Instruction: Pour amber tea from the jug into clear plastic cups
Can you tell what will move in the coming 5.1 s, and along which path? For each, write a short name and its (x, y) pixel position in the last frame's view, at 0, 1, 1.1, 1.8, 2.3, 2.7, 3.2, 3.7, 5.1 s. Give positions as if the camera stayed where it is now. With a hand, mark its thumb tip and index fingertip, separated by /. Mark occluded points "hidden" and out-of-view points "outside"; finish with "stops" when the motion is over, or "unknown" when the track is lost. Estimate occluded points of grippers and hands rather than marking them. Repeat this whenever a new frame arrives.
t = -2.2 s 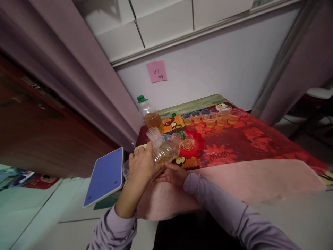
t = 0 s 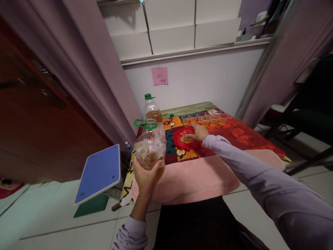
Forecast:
open plastic tea jug with green handle: (150, 149) (148, 153) (148, 153) (146, 158) (145, 161) (146, 159) (148, 158) (149, 156) (157, 147)
clear plastic cup: (187, 136) (184, 136) (184, 134) (196, 121) stops
clear plastic cup: hidden hidden hidden hidden hidden hidden (158, 130) (159, 122) (186, 137)
right hand: (186, 135)/(189, 128) (184, 138)/(184, 132) (183, 135)/(185, 130) (194, 123)/(196, 117) (193, 123)/(197, 118) (191, 121)/(194, 116) (161, 131)/(158, 132) (161, 124)/(160, 125) (188, 139)/(190, 129)

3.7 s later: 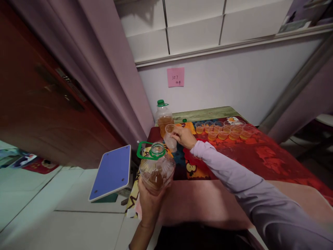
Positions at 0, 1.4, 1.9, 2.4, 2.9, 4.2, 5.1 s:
open plastic tea jug with green handle: (157, 171) (166, 162) (172, 160) stops
clear plastic cup: (170, 132) (198, 149) stops
left hand: (166, 184)/(144, 172) (173, 177)/(152, 164) (177, 174)/(159, 158) (176, 173)/(161, 156) (176, 173)/(162, 154) (178, 173)/(165, 153) (178, 172)/(166, 151)
right hand: (172, 135)/(171, 135) (200, 152)/(204, 140) (182, 173)/(178, 168) (178, 176)/(171, 173) (181, 175)/(171, 178) stops

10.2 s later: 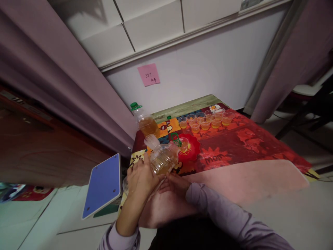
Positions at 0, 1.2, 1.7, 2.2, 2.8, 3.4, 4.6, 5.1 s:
open plastic tea jug with green handle: (157, 165) (150, 177) (145, 179) (145, 179) (146, 178) (140, 177) hidden (144, 173)
clear plastic cup: (185, 146) (185, 146) (182, 145) (183, 139) (185, 127) (183, 126) hidden (185, 128)
clear plastic cup: hidden hidden hidden hidden hidden hidden (166, 132) (183, 147)
left hand: (162, 174)/(146, 154) (152, 189)/(132, 178) (148, 188)/(128, 181) (148, 189)/(128, 180) (149, 189)/(129, 182) (148, 189)/(126, 183) unknown
right hand: (165, 174)/(159, 179) (174, 165)/(174, 159) (182, 150)/(182, 137) (179, 140)/(183, 133) (182, 131)/(188, 122) (179, 127)/(182, 121) (167, 136)/(167, 137) (185, 149)/(183, 146)

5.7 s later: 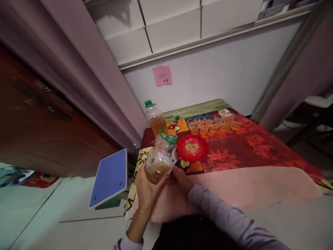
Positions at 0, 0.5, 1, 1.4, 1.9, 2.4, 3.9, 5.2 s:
left hand: (166, 175)/(146, 162) (164, 172)/(149, 158) (165, 172)/(151, 156) (166, 173)/(152, 154) (167, 173)/(153, 153) (169, 170)/(156, 150) stops

